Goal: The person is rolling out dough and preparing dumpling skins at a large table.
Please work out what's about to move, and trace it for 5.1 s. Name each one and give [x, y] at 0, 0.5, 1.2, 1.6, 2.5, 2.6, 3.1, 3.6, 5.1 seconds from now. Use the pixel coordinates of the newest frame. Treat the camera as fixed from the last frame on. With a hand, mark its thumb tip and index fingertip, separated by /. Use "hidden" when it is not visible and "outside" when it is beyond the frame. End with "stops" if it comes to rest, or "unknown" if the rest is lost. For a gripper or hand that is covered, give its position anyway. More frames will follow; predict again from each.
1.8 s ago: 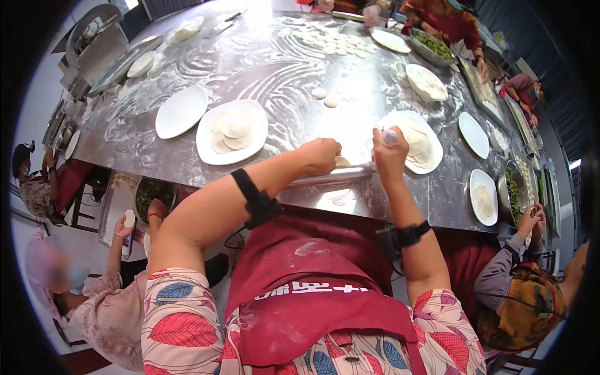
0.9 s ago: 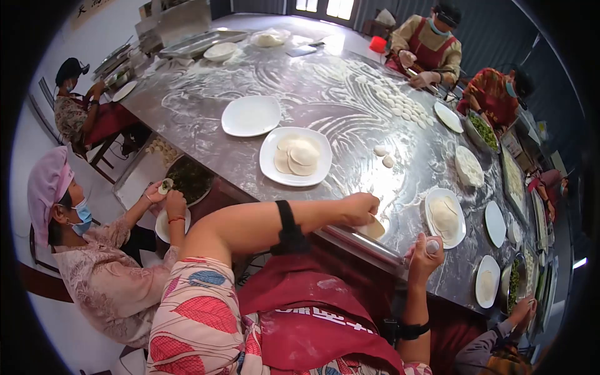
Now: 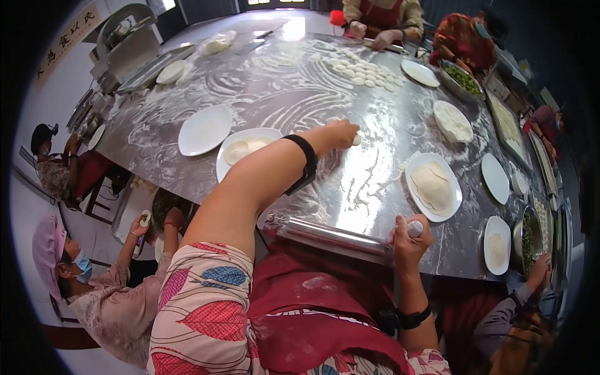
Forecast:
steel rolling pin with handle: [333, 237] [338, 241] [346, 216] [340, 222] [340, 230] [341, 216] [342, 213] [343, 215] [331, 237]
dough piece for a dumpling skin: [347, 133] [337, 200] [353, 206] [349, 209] [352, 214] [353, 204] [355, 201] [356, 202] [299, 187]
left hand: [351, 139]/[354, 133] [339, 199]/[336, 191] [349, 203]/[350, 201] [343, 204]/[343, 201] [343, 208]/[346, 207] [348, 200]/[349, 198] [350, 200]/[347, 199] [350, 203]/[348, 202] [291, 186]/[297, 171]
right hand: [398, 216]/[405, 224] [397, 220]/[404, 228] [392, 177]/[398, 186] [395, 187]/[401, 196] [397, 198]/[403, 206] [392, 177]/[399, 184] [391, 171]/[397, 179] [391, 175]/[397, 183] [400, 214]/[404, 225]

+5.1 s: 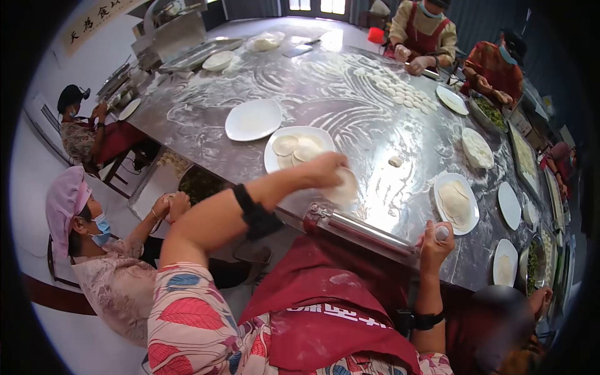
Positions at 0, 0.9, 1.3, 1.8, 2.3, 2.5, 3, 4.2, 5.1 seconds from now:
steel rolling pin with handle: [367, 234] [379, 236] [387, 239] [387, 231] [380, 238] [384, 221] [378, 216] [380, 221] [373, 235]
dough piece for a dumpling skin: [341, 187] [296, 153] stops
dough piece for a dumpling skin: [396, 161] [395, 168] [390, 206] [384, 215] [384, 217] [382, 210] [384, 206] [389, 212] [387, 217]
left hand: [339, 182]/[345, 170] [395, 165]/[396, 164] [392, 206]/[391, 204] [383, 210]/[383, 206] [380, 211]/[380, 209] [381, 206]/[380, 203] [380, 201]/[381, 199] [383, 210]/[383, 207] [381, 210]/[380, 210]
right hand: [431, 220]/[433, 230] [428, 221]/[432, 230] [429, 222]/[434, 230] [430, 209]/[437, 209] [427, 220]/[431, 227] [427, 189]/[433, 196] [425, 185]/[431, 193] [428, 193]/[432, 201] [427, 221]/[432, 227]

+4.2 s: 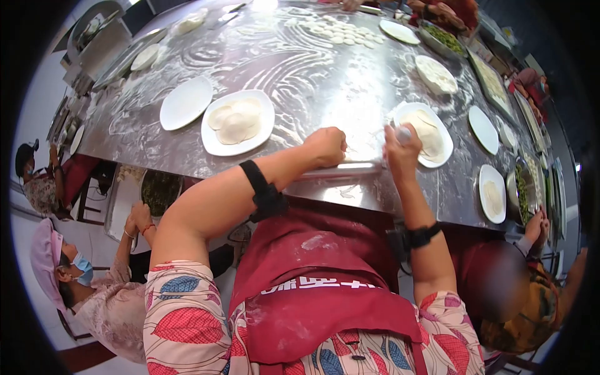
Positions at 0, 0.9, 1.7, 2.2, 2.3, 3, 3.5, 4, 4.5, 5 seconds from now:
steel rolling pin with handle: [339, 170] [334, 188] [337, 170] [336, 174] [336, 189] [336, 164] [330, 191] [327, 191] [331, 192] [322, 192]
dough piece for a dumpling skin: [347, 157] [345, 164] [351, 157] [352, 159] [345, 164] [341, 167] [331, 152] [249, 106] stops
left hand: [340, 157]/[340, 154] [338, 157]/[336, 158] [344, 153]/[341, 153] [349, 157]/[346, 152] [343, 158]/[340, 156] [342, 153]/[339, 151] [331, 138]/[333, 138] [296, 135]/[302, 127] [318, 159]/[319, 157] [235, 166]/[238, 159]
right hand: [387, 128]/[394, 136] [392, 159]/[399, 165] [388, 132]/[394, 139] [390, 136]/[397, 142] [392, 153]/[398, 159] [381, 116]/[388, 121] [397, 171]/[403, 179] stops

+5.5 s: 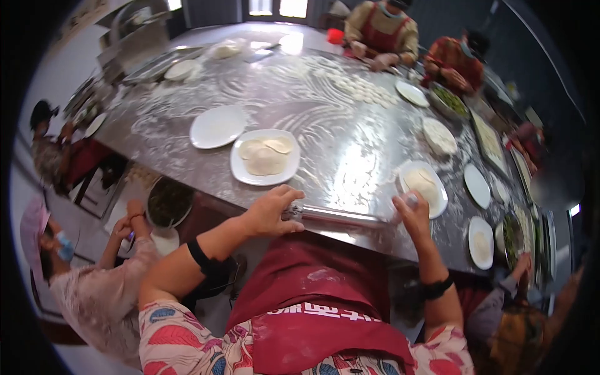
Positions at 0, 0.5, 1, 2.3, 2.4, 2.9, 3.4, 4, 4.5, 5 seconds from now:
steel rolling pin with handle: [345, 217] [345, 206] hidden [328, 193] [328, 193] [339, 197] [340, 189] [344, 186] [337, 193] [337, 192]
bunch of small dough pieces: [369, 92] [369, 92] [369, 92] [369, 92] [369, 92] [369, 92] [369, 92] [367, 96] [358, 118] [361, 156]
right hand: [395, 200]/[403, 199] [494, 94]/[489, 101] unknown

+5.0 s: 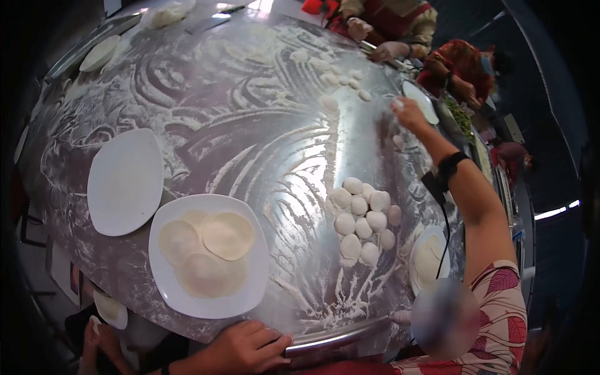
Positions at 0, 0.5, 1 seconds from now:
steel rolling pin with handle: [339, 337] [337, 334] [336, 357]
small handful of dough pieces: [398, 141] [393, 135] [389, 277]
left hand: [287, 359]/[291, 339] [284, 357]/[288, 337] [283, 366]/[286, 352]
right hand: [388, 106]/[396, 98] [387, 121]/[394, 114] [388, 264]/[388, 231]

